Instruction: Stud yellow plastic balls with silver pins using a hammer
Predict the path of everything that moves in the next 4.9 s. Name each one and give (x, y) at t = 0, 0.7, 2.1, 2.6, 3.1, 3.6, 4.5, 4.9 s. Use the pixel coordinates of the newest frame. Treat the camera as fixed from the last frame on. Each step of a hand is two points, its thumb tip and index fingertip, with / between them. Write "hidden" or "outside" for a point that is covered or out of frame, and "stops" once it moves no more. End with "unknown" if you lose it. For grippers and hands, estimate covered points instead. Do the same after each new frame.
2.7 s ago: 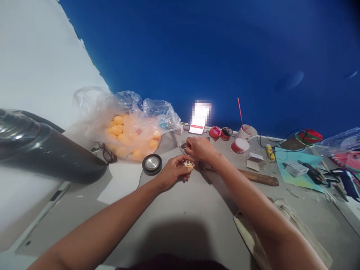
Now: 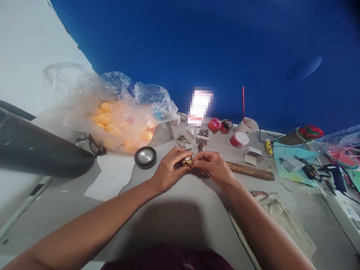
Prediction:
claw hammer with wooden handle: (234, 167) (234, 167) (234, 167) (234, 167) (235, 165) (232, 160) stops
left hand: (192, 166)/(194, 155) (191, 165)/(194, 155) (194, 169)/(193, 154) (193, 167)/(195, 155) (190, 164)/(190, 153) (192, 166)/(190, 156) (191, 163)/(186, 152) (192, 166)/(188, 153)
right hand: (192, 163)/(192, 163) (191, 163)/(192, 163) (191, 165)/(196, 166) (202, 159)/(204, 160) (213, 159)/(212, 160) (208, 157)/(208, 153) (211, 156)/(211, 155) (211, 155)/(210, 154)

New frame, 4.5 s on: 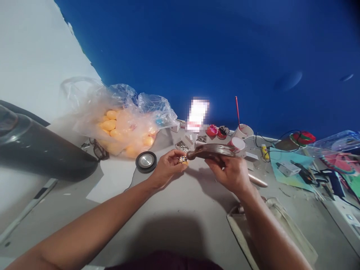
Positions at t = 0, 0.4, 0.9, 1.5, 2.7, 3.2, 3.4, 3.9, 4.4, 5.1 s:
yellow ball studded with silver pins: (183, 160) (183, 161) (180, 165) (179, 167) hidden hidden hidden hidden (181, 174) (178, 171)
claw hammer with wooden handle: (227, 163) (227, 162) (223, 165) (223, 166) (236, 171) stops
round black and silver lid: (146, 160) (146, 160) (146, 160) (146, 160) (143, 169) (136, 168) stops
small silver pin: hidden hidden hidden hidden (173, 159) hidden hidden hidden (192, 167) (187, 167)
left hand: (189, 167)/(185, 157) (190, 170)/(186, 157) (188, 172)/(191, 159) (188, 177)/(192, 159) (138, 179)/(148, 160) (174, 161)/(173, 167) (175, 161)/(172, 166) (173, 156)/(173, 162) (196, 166)/(189, 163) (192, 163)/(184, 162)
right hand: (208, 160)/(208, 159) (208, 159)/(208, 158) (203, 163)/(204, 161) (202, 165)/(203, 163) (213, 168)/(213, 164) (213, 168)/(213, 164) (213, 169)/(212, 164) (214, 168)/(213, 164) (192, 171)/(192, 169) (188, 166)/(187, 167)

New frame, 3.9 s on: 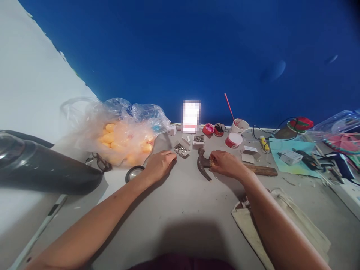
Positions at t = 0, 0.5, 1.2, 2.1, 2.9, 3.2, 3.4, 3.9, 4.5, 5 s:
yellow ball studded with silver pins: hidden (180, 176) (178, 173) (185, 164) (186, 160) (186, 161) (186, 162) (187, 164) stops
small silver pin: hidden (189, 168) (185, 168) (192, 161) (193, 160) (192, 161) (191, 161) (191, 163) stops
left hand: (173, 160)/(173, 166) (193, 167)/(187, 165) (190, 165)/(183, 164) (190, 169)/(188, 158) (187, 164)/(188, 155) (190, 167)/(188, 155) (191, 168)/(189, 156) (192, 171)/(191, 158) stops
right hand: (214, 166)/(213, 162) (190, 172)/(191, 170) (187, 168)/(186, 168) (191, 162)/(194, 161) (193, 161)/(195, 160) (192, 162)/(193, 162) (191, 163)/(192, 163) (190, 165)/(193, 165) (191, 167)/(193, 166) (191, 168)/(193, 167)

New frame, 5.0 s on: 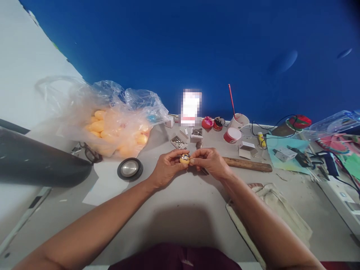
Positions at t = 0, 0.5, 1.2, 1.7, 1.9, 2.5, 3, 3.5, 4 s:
yellow ball studded with silver pins: (184, 159) (184, 159) (187, 162) (181, 162) (179, 162) (175, 159) (179, 154) stops
claw hammer with wooden handle: (232, 162) (232, 162) (232, 162) (232, 162) (232, 162) (233, 162) (224, 152) (224, 156) (225, 160)
left hand: (191, 166)/(189, 153) (190, 166)/(188, 154) (189, 167)/(190, 153) (185, 163)/(188, 157) (182, 163)/(186, 160) (178, 153)/(180, 156) (187, 161)/(184, 150) stops
right hand: (188, 162)/(191, 161) (190, 161)/(190, 163) (189, 156)/(194, 159) (190, 157)/(194, 161) (196, 160)/(198, 161) (211, 161)/(211, 157) (204, 151)/(206, 152) stops

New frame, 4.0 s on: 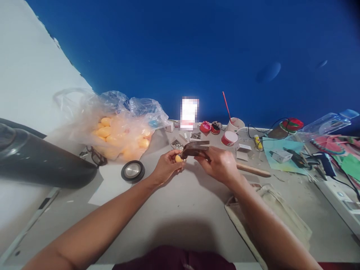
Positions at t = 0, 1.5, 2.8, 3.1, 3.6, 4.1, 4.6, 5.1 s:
yellow ball studded with silver pins: (179, 157) (180, 157) (175, 156) (172, 155) (173, 165) (173, 168) (171, 160) (171, 160)
claw hammer with wooden handle: (220, 159) (228, 152) (235, 167) stops
left hand: (188, 163)/(185, 154) (186, 164)/(184, 153) (176, 150)/(180, 152) (171, 145)/(179, 155) (178, 157)/(178, 162) (181, 162)/(181, 160) (175, 153)/(176, 154) (174, 149)/(177, 154)
right hand: (201, 154)/(202, 153) (210, 145)/(213, 144) (212, 156)/(213, 154) (214, 158)/(215, 154) (214, 158)/(215, 155) (197, 144)/(198, 146) (178, 141)/(176, 142) (178, 141)/(176, 142)

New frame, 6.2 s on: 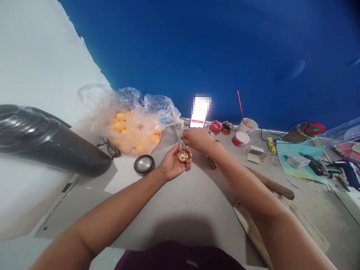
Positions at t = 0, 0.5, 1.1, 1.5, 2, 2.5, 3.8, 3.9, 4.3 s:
yellow ball studded with silver pins: (183, 156) (191, 156) stops
small silver pin: (183, 140) (201, 149) (196, 155) (196, 155) (196, 156) (196, 157) hidden hidden hidden
left hand: (183, 144)/(187, 150) (196, 158)/(195, 151) (195, 157)/(194, 149) (196, 158)/(193, 149) (197, 160)/(194, 150) (197, 161)/(194, 152) (194, 155)/(195, 150) stops
right hand: (187, 137)/(187, 138) (201, 148)/(200, 150) (196, 155)/(196, 155) (196, 155)/(197, 156) (196, 156)/(198, 156) (195, 156)/(198, 158) (192, 159)/(194, 153) stops

